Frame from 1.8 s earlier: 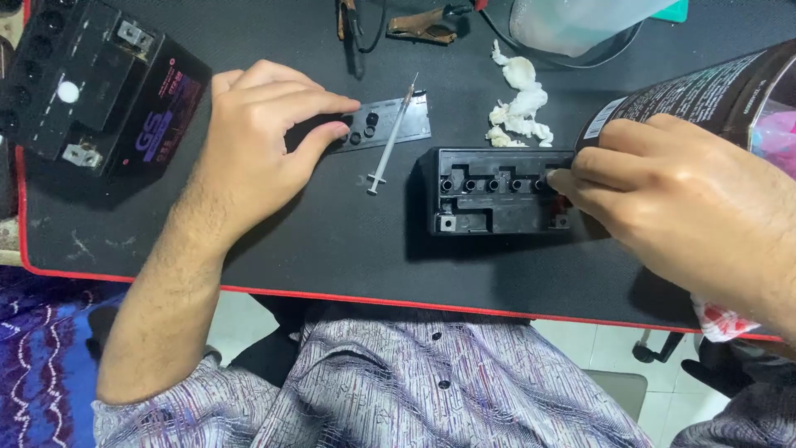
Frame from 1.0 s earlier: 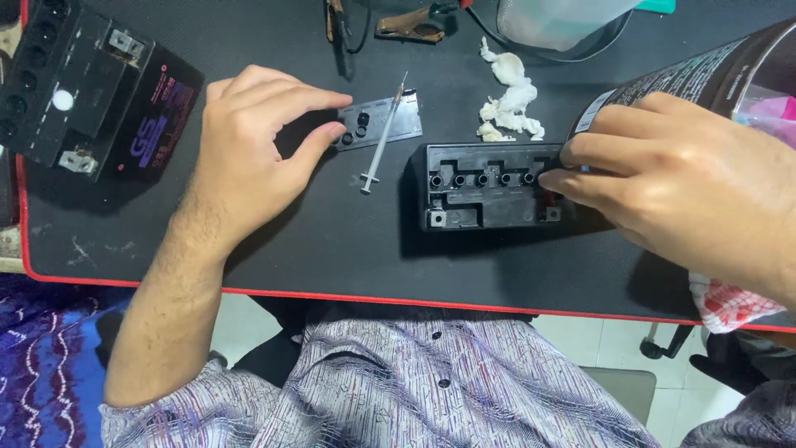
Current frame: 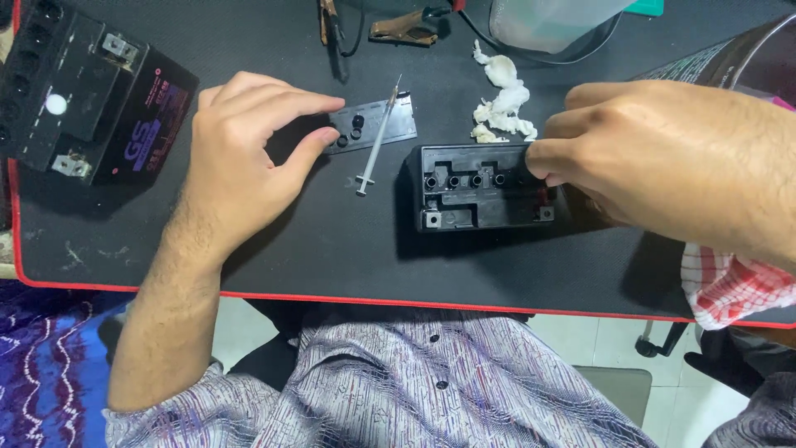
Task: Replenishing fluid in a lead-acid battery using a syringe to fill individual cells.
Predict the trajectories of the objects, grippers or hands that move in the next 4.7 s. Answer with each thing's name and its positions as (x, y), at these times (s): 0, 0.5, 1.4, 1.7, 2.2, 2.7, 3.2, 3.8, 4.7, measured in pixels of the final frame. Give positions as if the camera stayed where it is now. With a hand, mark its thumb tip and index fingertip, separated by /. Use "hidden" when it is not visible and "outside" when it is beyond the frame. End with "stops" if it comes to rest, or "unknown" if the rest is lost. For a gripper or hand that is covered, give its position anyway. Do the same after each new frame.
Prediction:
black GS battery with white dot: (92, 103) (92, 103) (120, 132) (167, 162) (179, 174) (188, 173) stops
small black rubber cap: hidden hidden hidden (222, 79) (181, 98) hidden hidden hidden (185, 104)
left hand: (333, 129)/(336, 111) (130, 156)/outside (133, 179)/outside (167, 219)/(47, 153) (178, 223)/(60, 159) (183, 219)/(70, 154) stops
right hand: (581, 175)/(577, 176) (567, 169)/(572, 172) (488, 134)/(497, 133) (217, 73)/(250, 71) (184, 93)/(205, 90) (177, 100)/(201, 99) (181, 99)/(207, 98) (168, 80)/(188, 69) (199, 83)/(209, 102)

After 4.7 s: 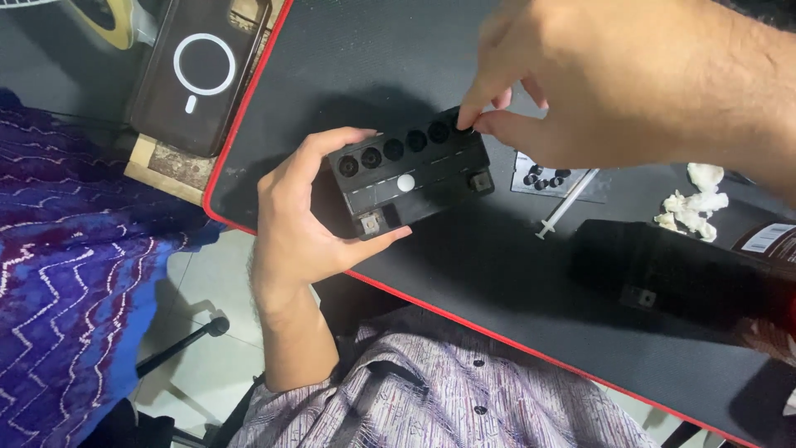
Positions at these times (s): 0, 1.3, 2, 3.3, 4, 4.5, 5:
right hand: (495, 113)/(482, 128) (477, 110)/(469, 103) (495, 89)/(510, 117) (484, 122)/(471, 128) (474, 109)/(487, 124) (480, 94)/(500, 122) (498, 98)/(491, 114)

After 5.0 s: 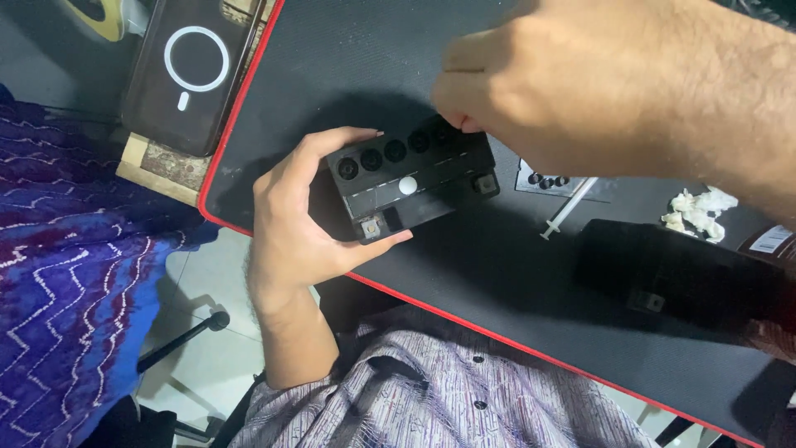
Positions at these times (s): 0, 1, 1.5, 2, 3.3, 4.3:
black GS battery with white dot: (410, 182) (412, 147) (421, 96) stops
black battery with open cells and red terminal: (689, 280) (689, 280) (689, 280) (689, 280) (676, 339) (730, 369)
thin plastic syringe: (572, 202) (572, 202) (572, 202) (572, 202) (572, 202) (640, 216)
left hand: (414, 225)/(368, 137) (442, 198)/(384, 118) (454, 153)/(397, 86) (551, 249)/(518, 211) (623, 349)/(670, 281) (629, 270)/(632, 288)
right hand: (502, 91)/(494, 109) (636, 157)/(611, 172) (628, 165)/(609, 177) (733, 334)/(788, 261) (658, 384)/(768, 323) (792, 400)/outside

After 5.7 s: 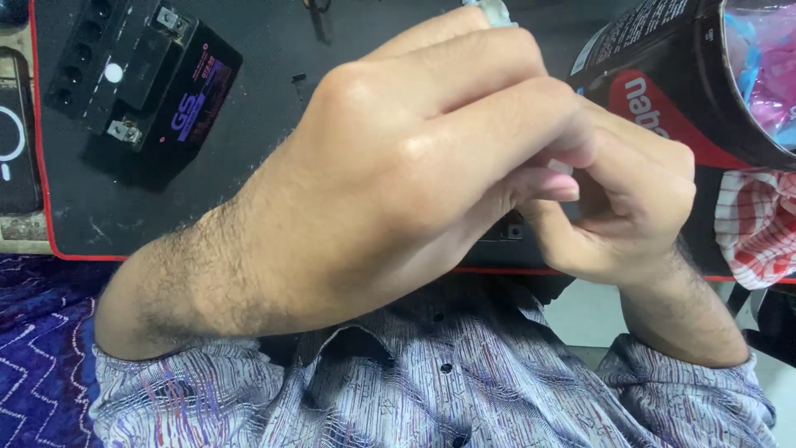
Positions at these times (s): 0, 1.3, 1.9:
thin plastic syringe: (560, 168) (588, 186) (572, 177)
left hand: (507, 125)/(500, 112) (529, 195)/(536, 171) (557, 203)/(543, 201)
right hand: (536, 154)/(542, 182) (563, 188)/(566, 185) (542, 185)/(559, 189)

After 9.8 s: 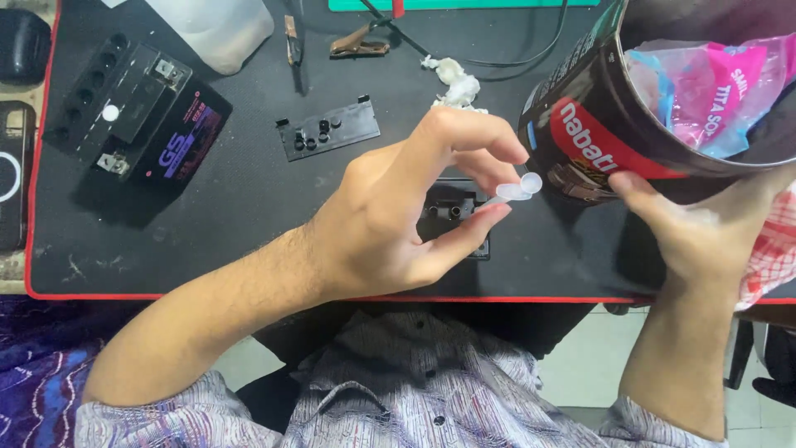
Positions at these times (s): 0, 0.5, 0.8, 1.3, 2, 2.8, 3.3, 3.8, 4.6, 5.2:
black battery with open cells and red terminal: (448, 214) (448, 214) (448, 214) (448, 214) (448, 214) (448, 214) (412, 211) (365, 195) (362, 172) (368, 154)
brown Nabati tin can: (665, 102) (662, 97) (663, 88) (631, 63) (615, 57) (564, 20) (550, 25) (540, 28) (559, 40) (568, 54)
crumpled white tissue: (455, 85) (455, 85) (455, 85) (455, 85) (441, 107) (382, 82) stops
left hand: (501, 201)/(503, 158) (461, 45)/(466, 36) (490, 64)/(476, 59) (439, 20)/(439, 19) (430, 118)/(434, 86) (378, 118)/(369, 91) (380, 270)/(396, 173) (354, 243)/(343, 171) (356, 228)/(333, 145) (275, 168)/(286, 94)
right hand: (621, 163)/(764, 111) (612, 157)/(792, 107) (605, 160)/(791, 92) (564, 136)/(784, 27) (550, 141)/(765, 28) (498, 126)/(673, 6) (488, 130)/outside (588, 176)/(643, 109) (559, 112)/(607, 110) (589, 148)/(628, 140)

